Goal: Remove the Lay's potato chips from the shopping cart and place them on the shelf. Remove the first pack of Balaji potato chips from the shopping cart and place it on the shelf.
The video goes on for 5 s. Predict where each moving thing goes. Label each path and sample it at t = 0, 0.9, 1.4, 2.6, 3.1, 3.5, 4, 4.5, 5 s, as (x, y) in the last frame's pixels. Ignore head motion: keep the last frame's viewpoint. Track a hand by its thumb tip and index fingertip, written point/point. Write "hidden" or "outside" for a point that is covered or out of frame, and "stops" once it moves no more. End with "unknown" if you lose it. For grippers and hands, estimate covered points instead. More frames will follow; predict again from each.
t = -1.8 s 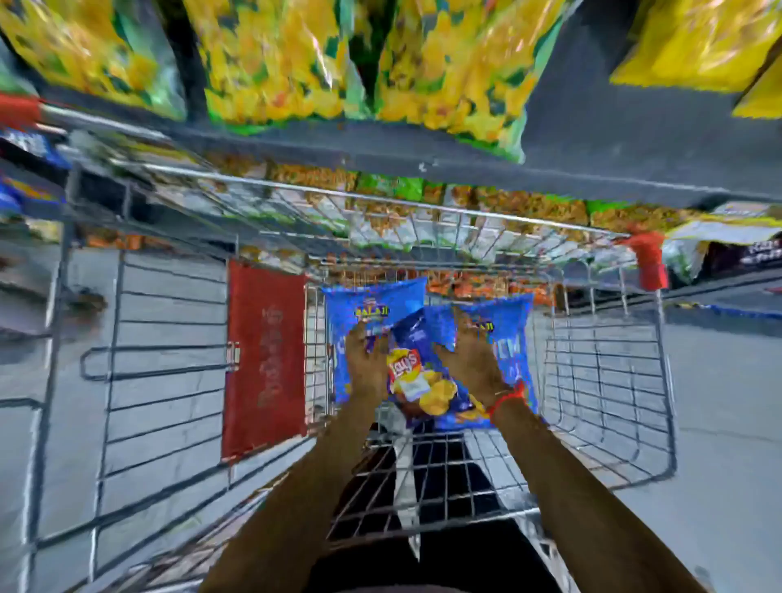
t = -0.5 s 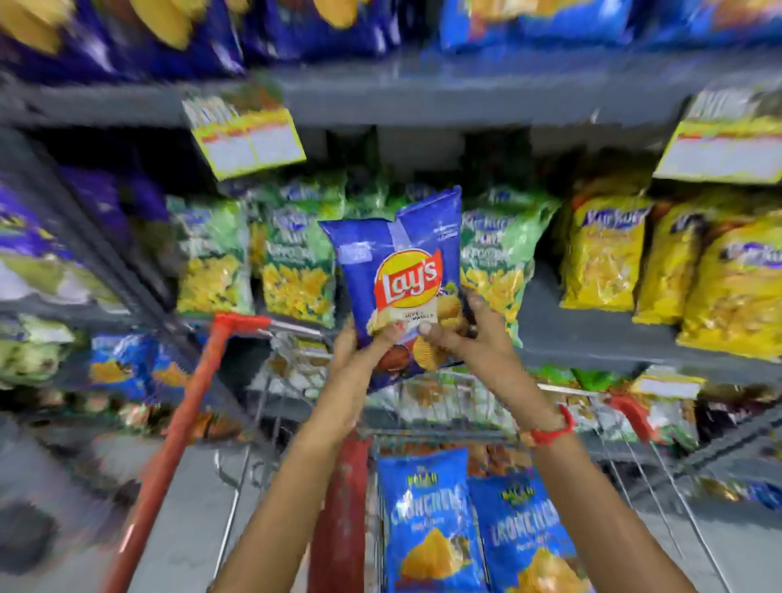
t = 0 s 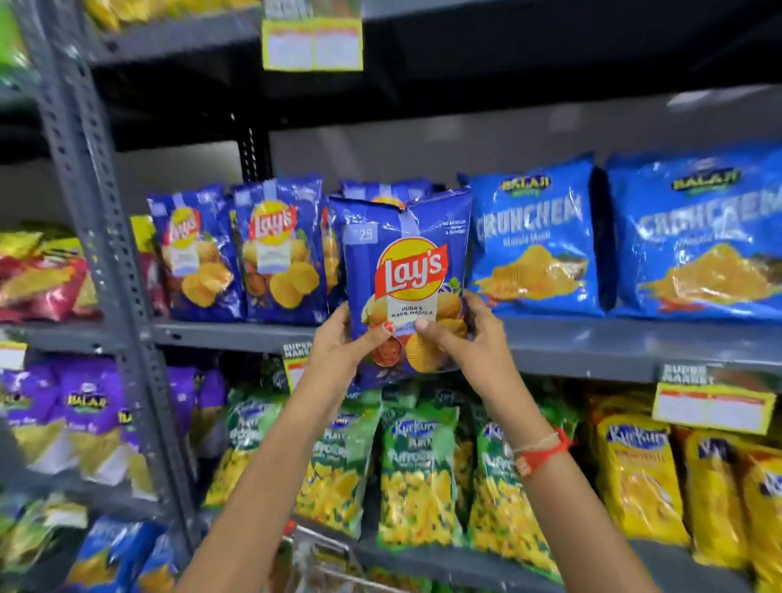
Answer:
dark blue Lay's chips bag: (407, 287) (395, 257) stops
blue Balaji Crunchem chips bag: outside outside outside outside outside (577, 460) (599, 223) (545, 243) (565, 244)
left hand: (390, 329)/(387, 301) (389, 363)/(361, 339) outside outside outside (561, 542)/(523, 471) (562, 242)/(553, 230) (523, 242)/(498, 243) (557, 456)/(537, 422)
right hand: (415, 325)/(433, 296) (442, 352)/(468, 321) outside outside outside (612, 515)/(629, 472) (647, 254)/(650, 239) (579, 255)/(601, 250) (653, 448)/(653, 428)

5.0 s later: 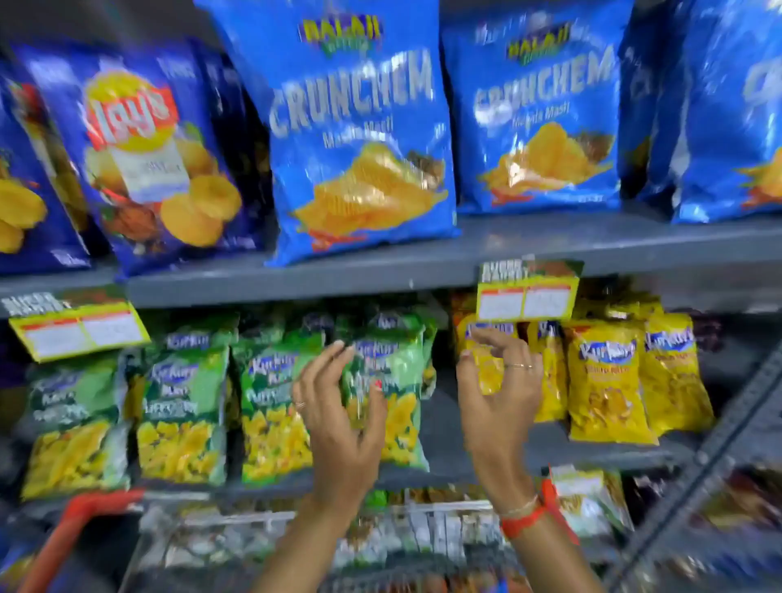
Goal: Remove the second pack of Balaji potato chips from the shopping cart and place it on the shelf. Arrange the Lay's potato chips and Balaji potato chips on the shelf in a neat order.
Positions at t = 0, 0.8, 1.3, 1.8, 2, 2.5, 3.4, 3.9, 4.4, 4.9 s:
dark blue Lay's chips bag: (144, 153) (144, 153) (144, 153) (144, 153) (144, 153) (144, 153) (144, 153) (168, 158) (176, 157) (141, 156)
blue Balaji Crunchem chips bag: hidden outside outside (490, 466) (522, 380) (603, 143) (545, 137) stops
left hand: (374, 378)/(355, 345) outside outside (491, 540)/(465, 502) (533, 464)/(504, 423) (657, 143)/(624, 108) (478, 59)/(451, 24) (49, 129)/(10, 104) (136, 233)/(69, 167) (116, 228)/(36, 167)
right hand: (469, 350)/(470, 329) outside outside (548, 555)/(558, 499) (597, 475)/(612, 420) (724, 161)/(757, 115) (561, 137)/(635, 56) (167, 206)/(206, 126) (186, 202)/(212, 149) (174, 203)/(186, 136)

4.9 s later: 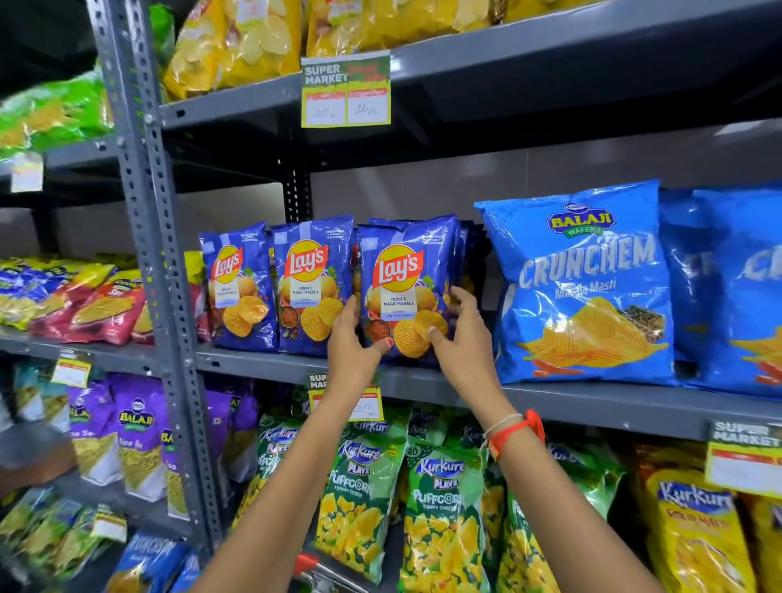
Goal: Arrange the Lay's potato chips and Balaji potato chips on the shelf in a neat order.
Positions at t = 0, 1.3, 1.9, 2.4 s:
blue Balaji Crunchem chips bag: (583, 285) (561, 275) stops
blue Balaji Crunchem chips bag: (745, 293) (745, 293) outside (743, 278)
left hand: (390, 339)/(356, 296) (538, 360)/(486, 302) outside/(740, 271) outside/(743, 315)
right hand: (434, 328)/(450, 284) (591, 352)/(651, 299) outside outside

